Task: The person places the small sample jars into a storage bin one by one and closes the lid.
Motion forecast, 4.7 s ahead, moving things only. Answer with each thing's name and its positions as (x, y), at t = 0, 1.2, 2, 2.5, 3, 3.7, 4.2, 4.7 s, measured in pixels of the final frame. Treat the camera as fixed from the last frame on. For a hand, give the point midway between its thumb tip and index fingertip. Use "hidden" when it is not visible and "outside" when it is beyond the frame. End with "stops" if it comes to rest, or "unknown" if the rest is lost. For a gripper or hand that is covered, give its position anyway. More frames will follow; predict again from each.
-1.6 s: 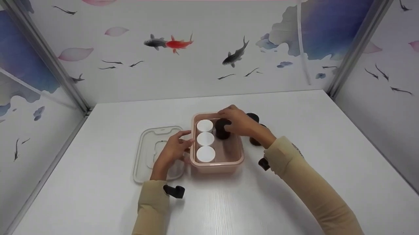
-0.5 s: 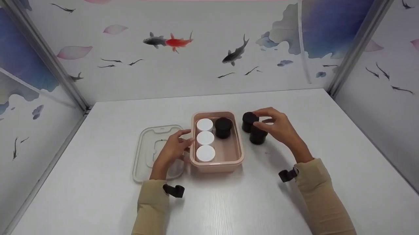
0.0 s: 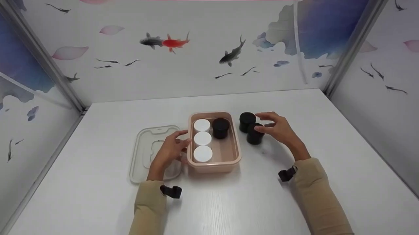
small black jar: (255, 134) (255, 132) (249, 127) (238, 129) (228, 131) (222, 135) (221, 138) (221, 141)
right hand: (258, 122) (258, 129) (251, 123) (241, 125) (231, 129) (222, 134) (222, 138) (222, 141)

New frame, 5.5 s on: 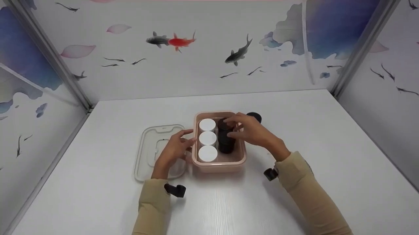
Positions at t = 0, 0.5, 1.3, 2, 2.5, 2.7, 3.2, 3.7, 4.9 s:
small black jar: (255, 117) (255, 117) (252, 122) (252, 124) (254, 119) (252, 117) (244, 117) (235, 127) (228, 150)
right hand: (229, 130) (248, 114) (256, 118) (256, 119) (256, 114) (254, 112) (247, 112) (237, 124) (229, 152)

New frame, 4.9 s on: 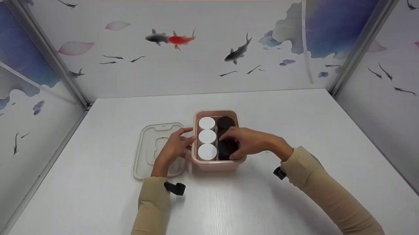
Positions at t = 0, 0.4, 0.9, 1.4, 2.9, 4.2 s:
white plastic bin lid: (160, 150) (160, 150) (160, 150) (160, 150) (159, 147) (170, 145)
left hand: (198, 133) (198, 133) (198, 133) (193, 132) (139, 160) (165, 148)
right hand: (228, 150) (228, 152) (228, 153) (213, 143) (182, 168) (166, 135)

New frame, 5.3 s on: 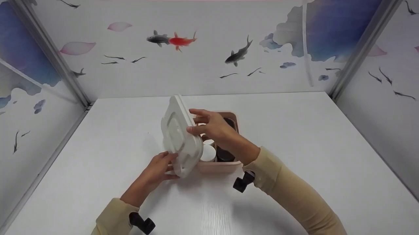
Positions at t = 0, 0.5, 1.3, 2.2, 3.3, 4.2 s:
white plastic bin lid: (180, 136) (195, 123) (214, 123) (216, 130) (217, 136) (217, 137)
left hand: (181, 153) (181, 137) (194, 126) (197, 132) stops
right hand: (191, 121) (215, 114) (238, 118) (239, 127) (239, 132) (237, 130)

